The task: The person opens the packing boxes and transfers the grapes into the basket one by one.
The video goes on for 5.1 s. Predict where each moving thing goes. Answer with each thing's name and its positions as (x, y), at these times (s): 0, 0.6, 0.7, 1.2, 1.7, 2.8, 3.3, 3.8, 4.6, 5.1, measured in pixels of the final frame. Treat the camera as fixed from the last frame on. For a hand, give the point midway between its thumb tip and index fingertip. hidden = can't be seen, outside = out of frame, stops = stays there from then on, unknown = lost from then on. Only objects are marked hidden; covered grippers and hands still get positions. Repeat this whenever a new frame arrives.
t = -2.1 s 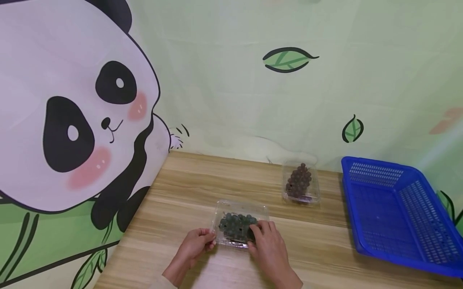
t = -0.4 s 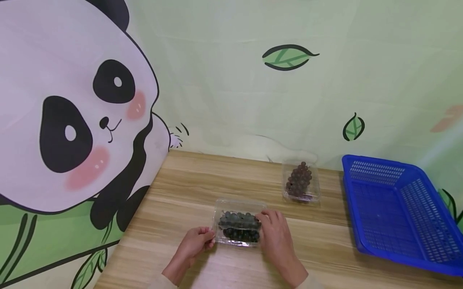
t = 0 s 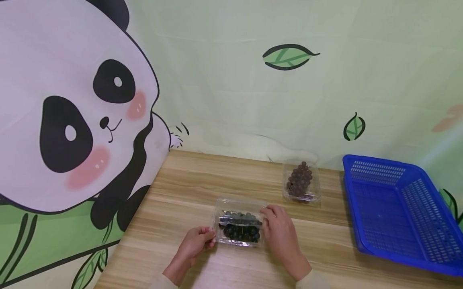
clear plastic clamshell box: (240, 222) (240, 221) (240, 221) (241, 219) (241, 216) (242, 210) stops
right hand: (259, 209) (261, 202) (261, 200) (261, 193) (262, 190) (263, 186) (263, 189) (263, 195) stops

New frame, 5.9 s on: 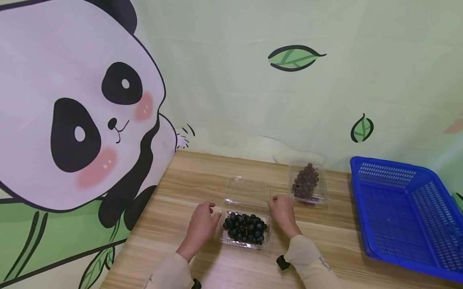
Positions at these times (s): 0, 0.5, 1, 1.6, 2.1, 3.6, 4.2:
right hand: (268, 199) (268, 199) (269, 198) (267, 199) (266, 193) (248, 192) (235, 199)

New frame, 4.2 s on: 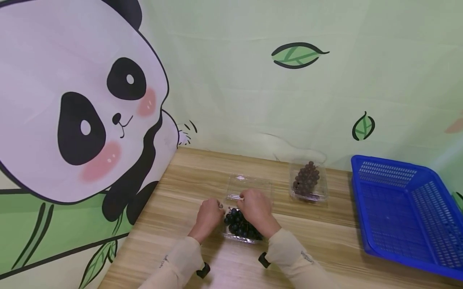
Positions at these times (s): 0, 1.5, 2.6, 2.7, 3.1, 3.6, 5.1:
bunch of black grapes: (244, 224) (244, 224) (245, 222) (246, 222) (243, 223) (241, 222) (244, 215)
right hand: (236, 196) (229, 206) (229, 206) (230, 207) (231, 206) (231, 201) (241, 194)

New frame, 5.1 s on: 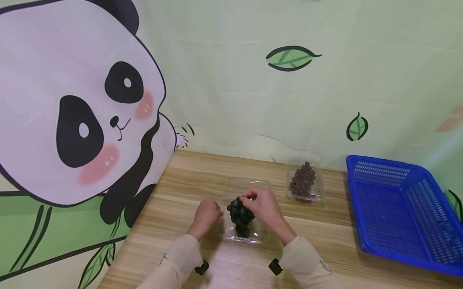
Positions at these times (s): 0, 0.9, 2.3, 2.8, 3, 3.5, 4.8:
bunch of black grapes: (241, 215) (240, 206) (237, 186) (239, 180) (239, 180) (246, 179) (276, 179)
right hand: (238, 195) (238, 184) (235, 164) (238, 156) (238, 156) (245, 156) (276, 155)

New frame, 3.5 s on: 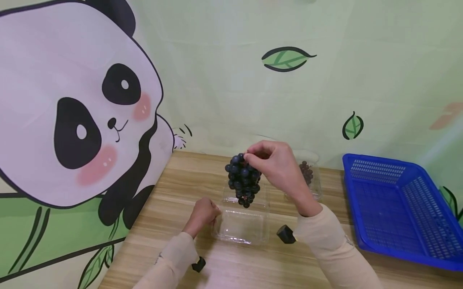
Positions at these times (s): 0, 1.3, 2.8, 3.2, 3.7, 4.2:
bunch of black grapes: (243, 178) (273, 177) (317, 183) (329, 185) (344, 188) (358, 191)
right hand: (241, 156) (273, 154) (316, 159) (328, 161) (344, 164) (358, 167)

